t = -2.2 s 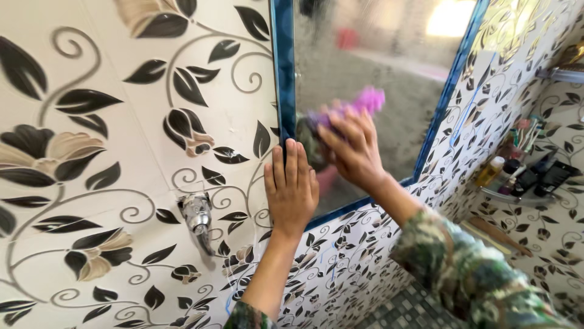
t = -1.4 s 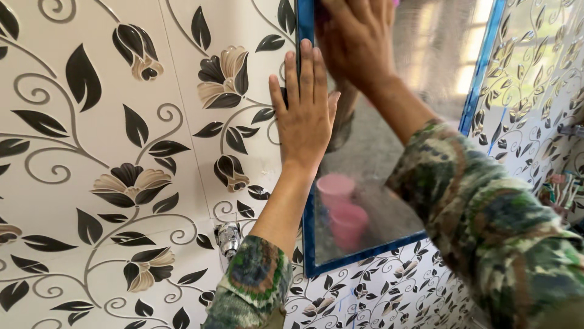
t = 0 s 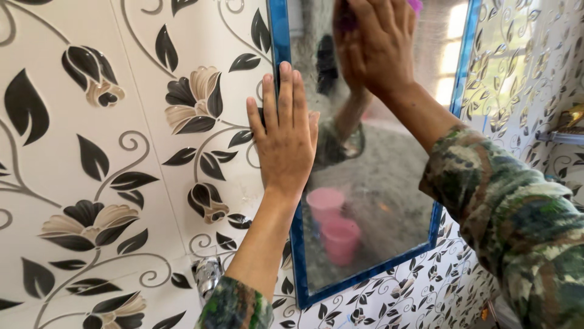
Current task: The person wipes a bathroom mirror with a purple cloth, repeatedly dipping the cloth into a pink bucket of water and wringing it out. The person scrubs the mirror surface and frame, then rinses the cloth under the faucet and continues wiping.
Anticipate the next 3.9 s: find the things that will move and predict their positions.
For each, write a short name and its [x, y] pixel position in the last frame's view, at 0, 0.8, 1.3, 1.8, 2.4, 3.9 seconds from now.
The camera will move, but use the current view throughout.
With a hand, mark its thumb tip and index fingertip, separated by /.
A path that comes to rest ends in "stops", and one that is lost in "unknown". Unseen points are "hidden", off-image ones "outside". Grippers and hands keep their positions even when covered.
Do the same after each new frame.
purple cloth: [383, 11] [460, 82] [432, 207] [381, 161] [378, 129] [374, 189]
left hand: [315, 113]/[294, 74] [303, 108]/[301, 70] [299, 113]/[300, 82] [299, 109]/[300, 79] [298, 105]/[298, 69] [283, 108]/[285, 68]
right hand: [359, 36]/outside [462, 89]/[468, 58] [431, 225]/[440, 195] [349, 172]/[357, 153] [336, 161]/[346, 127] [348, 211]/[346, 186]

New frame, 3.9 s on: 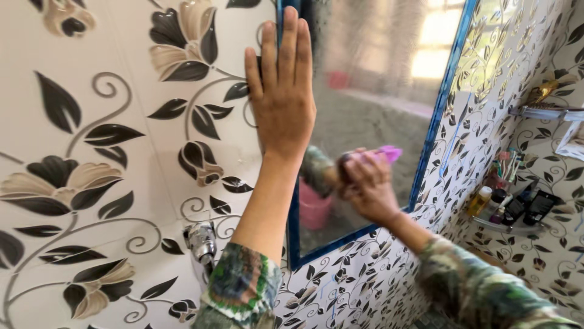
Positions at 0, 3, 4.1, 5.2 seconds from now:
purple cloth: [374, 159] hidden [356, 129] [437, 23]

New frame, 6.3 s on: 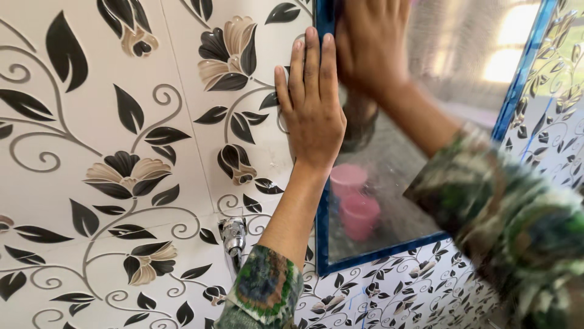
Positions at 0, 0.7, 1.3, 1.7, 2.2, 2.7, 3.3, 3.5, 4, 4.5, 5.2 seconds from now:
purple cloth: hidden [406, 121] [453, 110] [409, 114] outside [457, 89] [398, 173] [358, 229] [352, 232] [364, 236] [428, 215]
left hand: [321, 83]/[324, 37] [330, 86]/[333, 43] [330, 87]/[337, 48] [332, 88]/[342, 53] [337, 89]/[344, 62] [336, 82]/[349, 57] [326, 256]/[316, 232] [326, 267]/[324, 253] [316, 266]/[332, 260] [316, 262]/[335, 259] [317, 263]/[339, 262]
right hand: [343, 48]/[345, 14] [371, 168]/[362, 148] [410, 143]/[414, 110] [379, 160]/[372, 131] [367, 42]/outside [425, 101]/[436, 69] [382, 189]/[384, 170] [343, 244]/[342, 226] [344, 247]/[340, 227] [368, 244]/[368, 224] [425, 223]/[433, 202]

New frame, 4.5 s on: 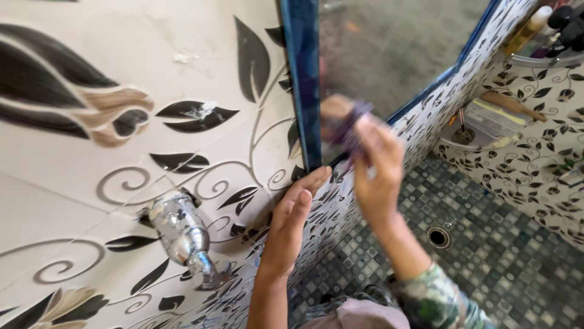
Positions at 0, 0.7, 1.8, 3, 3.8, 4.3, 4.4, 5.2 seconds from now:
purple cloth: [360, 131] [438, 73] [331, 188] [395, 128] [343, 183] [342, 185] [369, 163] [441, 101]
left hand: [306, 192]/[324, 172] [307, 191]/[328, 173] [293, 196]/[316, 177] [304, 201]/[315, 178] [313, 195]/[327, 174] stops
right hand: [364, 140]/[364, 113] [431, 86]/[447, 51] [342, 189]/[337, 166] [391, 135]/[392, 108] [353, 185]/[349, 162] [352, 185]/[347, 167] [373, 166]/[369, 148] [437, 104]/[442, 78]

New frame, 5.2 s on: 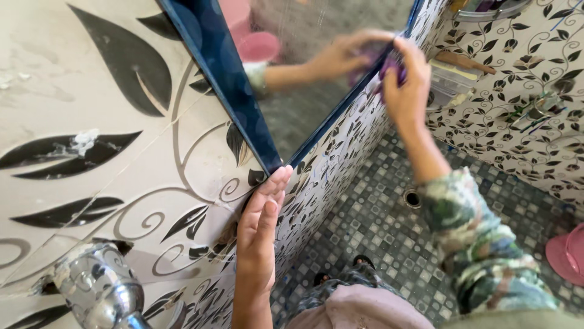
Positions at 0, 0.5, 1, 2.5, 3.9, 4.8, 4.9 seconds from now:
purple cloth: [392, 68] [396, 54] [394, 63] [358, 21] [354, 20] [328, 44] [324, 102]
left hand: [271, 199]/[283, 172] [267, 200]/[281, 173] [272, 197]/[287, 171] [272, 203]/[280, 174] [316, 200]/[295, 184] [263, 170]/[255, 118] [259, 174]/[257, 117]
right hand: [389, 72]/[390, 43] [399, 58]/[400, 27] [396, 59]/[398, 32] [346, 59]/[363, 8] [325, 90]/[305, 46] [295, 114]/[267, 81] [310, 125]/[278, 102]

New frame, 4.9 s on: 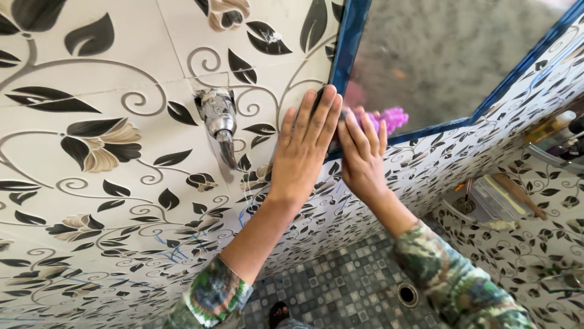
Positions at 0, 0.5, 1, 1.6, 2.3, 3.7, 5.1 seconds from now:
purple cloth: [377, 121] [390, 109] [397, 108] [462, 74] [416, 117] [364, 124] [388, 90]
left hand: [310, 137]/[336, 98] [314, 135]/[337, 97] [308, 139]/[335, 100] [315, 136]/[334, 99] [330, 142]/[333, 101] [311, 136]/[325, 105] [310, 131]/[325, 104]
right hand: [359, 131]/[351, 102] [366, 124]/[365, 95] [365, 120]/[370, 91] [420, 87]/[444, 53] [397, 133]/[406, 101] [361, 130]/[366, 106] [378, 113]/[385, 80]

